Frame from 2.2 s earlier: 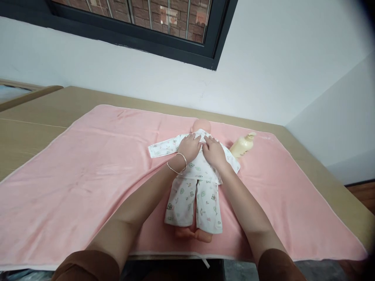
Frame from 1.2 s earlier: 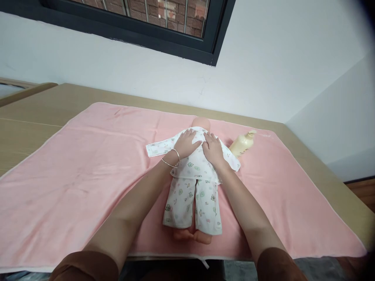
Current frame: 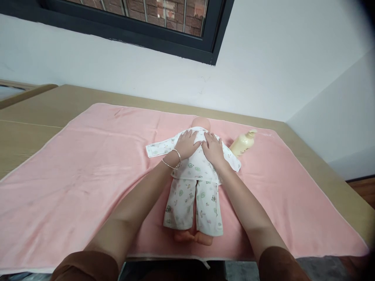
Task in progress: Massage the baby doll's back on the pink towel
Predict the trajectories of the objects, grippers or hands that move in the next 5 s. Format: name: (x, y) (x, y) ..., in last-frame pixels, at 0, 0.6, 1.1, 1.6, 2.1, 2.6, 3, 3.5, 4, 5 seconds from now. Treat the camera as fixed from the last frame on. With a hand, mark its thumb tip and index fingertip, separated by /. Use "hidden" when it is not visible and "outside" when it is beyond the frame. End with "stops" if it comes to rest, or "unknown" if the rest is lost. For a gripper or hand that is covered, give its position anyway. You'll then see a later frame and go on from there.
left hand: (200, 141)/(197, 132) (199, 141)/(199, 133) (198, 141)/(198, 133) (199, 141)/(199, 134) (199, 140)/(195, 133) (199, 141)/(198, 134) (200, 141)/(200, 138) (198, 142)/(198, 141) (198, 142)/(196, 140) (199, 140)/(196, 132)
right hand: (204, 141)/(203, 133) (204, 141)/(203, 133) (203, 141)/(204, 133) (204, 142)/(203, 133) (205, 142)/(204, 133) (204, 141)/(202, 135) (204, 142)/(202, 139) (203, 143)/(200, 143) (203, 142)/(201, 143) (204, 139)/(208, 129)

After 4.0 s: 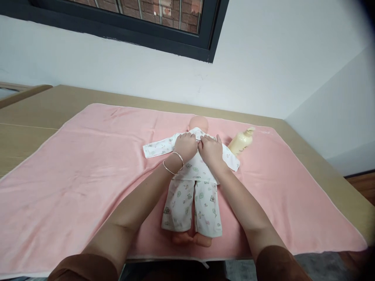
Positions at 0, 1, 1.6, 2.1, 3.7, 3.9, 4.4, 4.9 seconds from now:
left hand: (196, 141)/(194, 139) (197, 139)/(194, 131) (192, 133)/(193, 129) (192, 132)/(193, 130) unknown
right hand: (201, 142)/(199, 142) (202, 139)/(207, 128) (195, 144)/(195, 134) (198, 141)/(199, 130) (238, 132)/(237, 127) (238, 133)/(237, 125) (225, 130)/(222, 118) (173, 190)/(176, 147)

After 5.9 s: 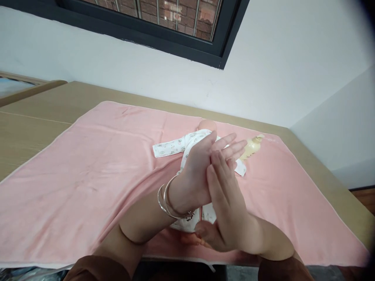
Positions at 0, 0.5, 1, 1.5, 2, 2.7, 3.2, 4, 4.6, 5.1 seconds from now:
baby doll in white pajamas: (193, 142) (193, 142) (193, 142) (193, 142) (193, 142) (193, 142) (193, 142) (203, 179) stops
left hand: (222, 132)/(238, 131) (239, 152)/(254, 143) (233, 142)/(255, 149) (212, 128)/(233, 130) (218, 133)/(235, 128) (203, 118)/(213, 105) (258, 148)/(259, 121) (206, 134)/(204, 132) (199, 135)/(200, 137) (198, 135)/(201, 137)
right hand: (196, 223)/(212, 168) (240, 205)/(243, 143) (194, 255)/(219, 195) (213, 215)/(214, 172) (224, 218)/(218, 166) (218, 182)/(211, 146) (266, 151)/(264, 131) (204, 146)/(206, 134) (208, 143)/(208, 135) (208, 143)/(208, 135)

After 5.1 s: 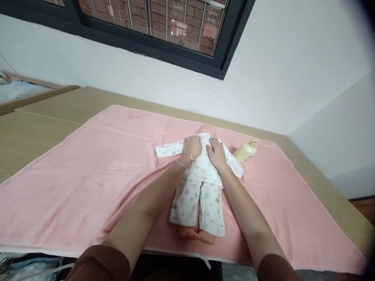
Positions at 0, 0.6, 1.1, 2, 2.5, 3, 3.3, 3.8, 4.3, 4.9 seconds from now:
left hand: (198, 139)/(201, 140) (198, 139)/(200, 138) (201, 139)/(203, 138) (203, 142)/(202, 138) stops
right hand: (208, 146)/(208, 139) (211, 148)/(211, 141) (210, 147)/(211, 140) (207, 146)/(209, 140) (209, 147)/(210, 139) (208, 147)/(207, 143) (209, 147)/(208, 139) (209, 147)/(208, 141) (209, 147)/(210, 143) (211, 146)/(210, 146)

